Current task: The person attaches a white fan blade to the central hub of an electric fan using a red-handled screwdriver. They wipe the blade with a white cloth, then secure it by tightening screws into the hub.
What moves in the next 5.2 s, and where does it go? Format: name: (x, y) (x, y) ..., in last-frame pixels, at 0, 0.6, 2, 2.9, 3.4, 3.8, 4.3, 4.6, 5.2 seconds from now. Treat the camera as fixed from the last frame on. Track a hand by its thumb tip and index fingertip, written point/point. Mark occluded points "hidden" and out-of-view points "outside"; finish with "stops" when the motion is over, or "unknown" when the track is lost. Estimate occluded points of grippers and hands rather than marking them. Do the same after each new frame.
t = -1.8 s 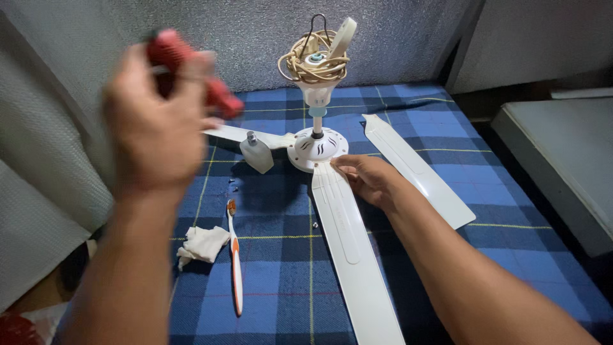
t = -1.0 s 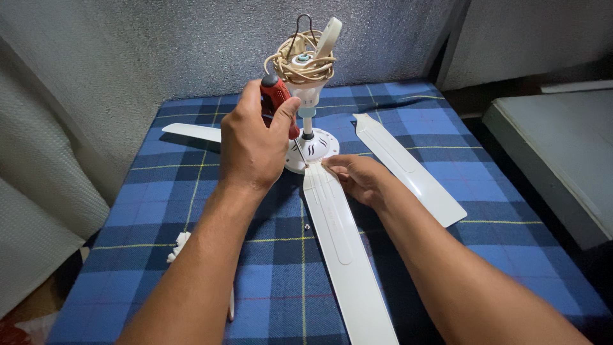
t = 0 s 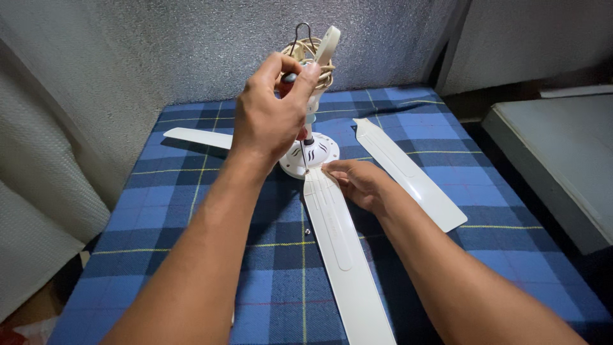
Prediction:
left hand: (309, 73)/(305, 80) (305, 78)/(311, 78) (316, 70)/(301, 70) (293, 74)/(290, 70) (297, 72)/(286, 55) (307, 80)/(293, 66) (310, 82)/(297, 73) (299, 80)/(294, 63) (305, 73)/(298, 62)

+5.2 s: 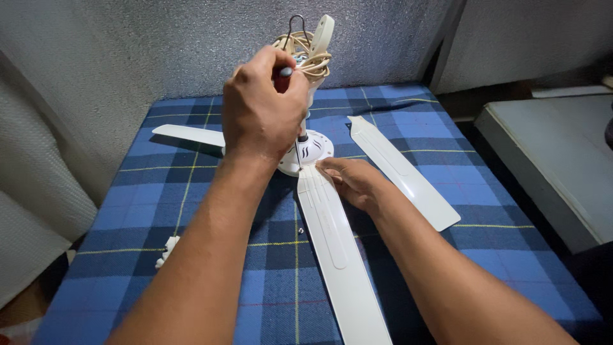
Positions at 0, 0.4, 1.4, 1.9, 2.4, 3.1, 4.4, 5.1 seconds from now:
left hand: (300, 67)/(293, 55) (315, 62)/(301, 72) (304, 66)/(294, 67) (302, 76)/(294, 69) (295, 71)/(287, 63) (304, 69)/(296, 61) (297, 78)/(288, 69) (300, 82)/(287, 67)

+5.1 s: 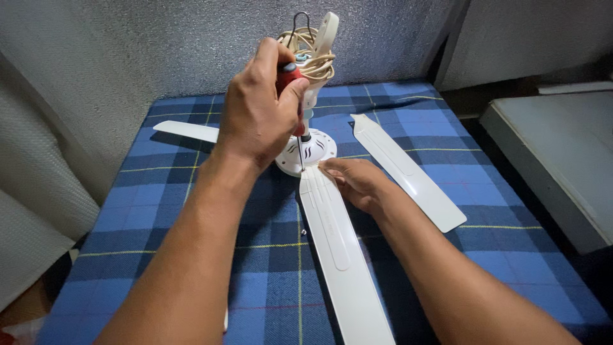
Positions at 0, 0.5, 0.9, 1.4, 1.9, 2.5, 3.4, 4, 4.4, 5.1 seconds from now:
red-handled screwdriver: (298, 119) (302, 123) (255, 146) hidden hidden (298, 233) (289, 112) (292, 114) (296, 114) (297, 117)
small metal screw: (304, 232) (304, 232) (304, 232) hidden hidden (325, 167) (350, 167) (350, 159) (351, 163) (319, 163)
left hand: (302, 83)/(289, 68) (312, 83)/(301, 68) (228, 68)/(237, 68) (305, 231)/(296, 228) (305, 224)/(302, 221) (321, 167)/(323, 175) (255, 56)/(252, 58) (256, 64)/(251, 66) (270, 72)/(266, 60) (286, 82)/(282, 63)
right hand: (323, 163)/(318, 169) (323, 164)/(316, 169) (330, 163)/(324, 169) (354, 170)/(356, 169) (345, 186)/(351, 178) (332, 173)/(324, 167) (361, 166)/(350, 164) (358, 161)/(349, 157) (360, 165)/(350, 162) (321, 167)/(319, 161)

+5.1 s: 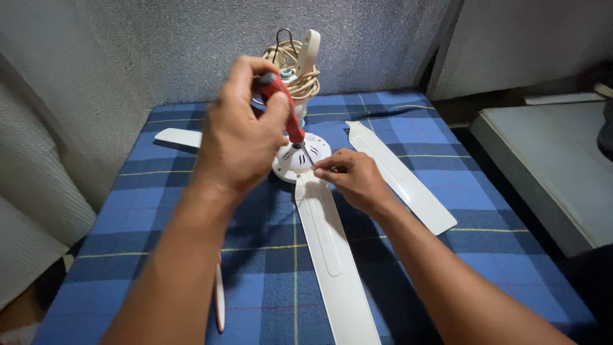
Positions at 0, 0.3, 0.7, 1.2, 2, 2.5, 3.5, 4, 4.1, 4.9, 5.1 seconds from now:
red-handled screwdriver: (292, 125) (300, 135) (304, 137) (310, 137) (313, 138) (314, 132) (317, 129) (319, 129) (316, 129) (309, 125) (315, 126)
left hand: (281, 91)/(277, 73) (293, 105)/(290, 88) (301, 109)/(298, 94) (316, 111)/(322, 89) (331, 97)/(315, 86) (324, 100)/(326, 77) (328, 92)/(314, 81) (331, 100)/(314, 90) (323, 99)/(316, 84) (327, 107)/(310, 82) (325, 105)/(324, 82)
right hand: (316, 172)/(314, 166) (324, 177)/(315, 167) (322, 179)/(314, 169) (317, 178)/(315, 166) (313, 169)/(314, 165) (310, 144)/(305, 137) (306, 142)/(312, 130) (307, 142)/(311, 128) (314, 143)/(308, 123) (304, 145)/(307, 123) (310, 146)/(308, 128)

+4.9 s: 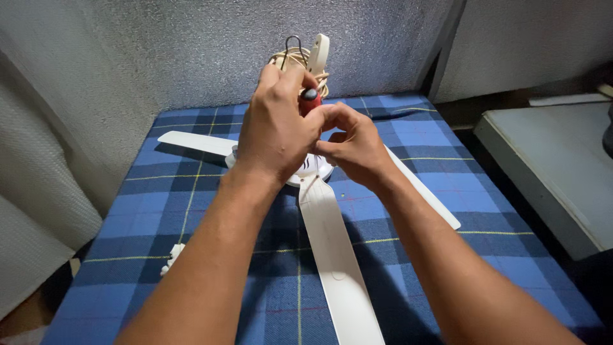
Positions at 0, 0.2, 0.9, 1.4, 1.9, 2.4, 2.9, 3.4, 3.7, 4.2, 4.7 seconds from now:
red-handled screwdriver: (312, 125) (318, 126) (318, 122) (308, 130) (310, 134) (310, 134) (312, 129) (283, 146) (251, 211) (266, 241) (285, 250)
white electric fan with coiled cord: (306, 160) (306, 160) (306, 160) (306, 160) (306, 160) (304, 160) (307, 157) (302, 156) (323, 148) (388, 148) (388, 158)
white fan blade: (338, 268) (338, 268) (338, 268) (338, 268) (338, 268) (338, 268) (338, 268) (328, 266) (328, 264) (332, 264) (311, 266)
left hand: (329, 107)/(313, 83) (327, 105)/(326, 82) (317, 97)/(319, 83) (321, 100)/(305, 88) (319, 101)/(310, 89) (315, 104)/(313, 90) (323, 111)/(316, 94) (267, 102)/(266, 103) (252, 146)/(254, 153) (327, 189)/(320, 192) (330, 226)/(358, 206)
right hand: (307, 145)/(310, 123) (313, 146)/(311, 128) (313, 148)/(305, 130) (304, 148)/(309, 135) (315, 154)/(310, 143) (321, 159)/(307, 147) (314, 150)/(311, 130) (297, 144)/(294, 141) (317, 133)/(317, 135) (394, 127)/(393, 130) (430, 142)/(429, 150)

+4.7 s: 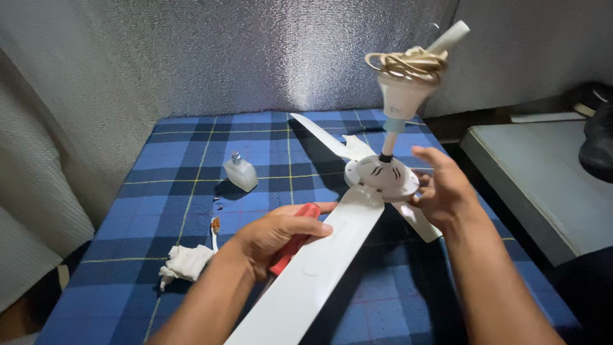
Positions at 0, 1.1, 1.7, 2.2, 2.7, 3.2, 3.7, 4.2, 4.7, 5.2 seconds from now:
red-handled screwdriver: (285, 254) (284, 228) (295, 221) (300, 219) (309, 218) (309, 218) (278, 256) stops
white electric fan with coiled cord: (383, 170) (376, 147) (321, 163) (315, 168) stops
white fan blade: (311, 268) (247, 99) (242, 151) (232, 150) (234, 152) (235, 151) (233, 156) stops
white fan blade: (412, 213) (412, 213) (412, 213) (412, 213) (389, 195) (413, 235) (404, 273) (350, 284) (329, 286) (333, 291)
white cloth: (186, 265) (186, 265) (186, 265) (186, 265) (186, 265) (186, 265) (186, 265) (186, 265) (206, 238) (299, 191)
left hand: (330, 231)/(355, 214) (296, 156)/(301, 165) (317, 174)/(300, 167) (322, 176)/(304, 178) (329, 174)/(290, 168) (328, 175)/(290, 168) (287, 213)/(277, 192) (242, 218)/(235, 202) (222, 236)/(212, 224) (314, 187)/(304, 175)
right hand: (422, 156)/(421, 163) (397, 143)/(378, 131) (349, 161)/(341, 159) (341, 171)/(344, 179) (372, 190)/(400, 186) (398, 215)/(398, 228) (398, 230)/(392, 246) (355, 242)/(347, 254) (341, 249)/(314, 220) (327, 233)/(315, 221)

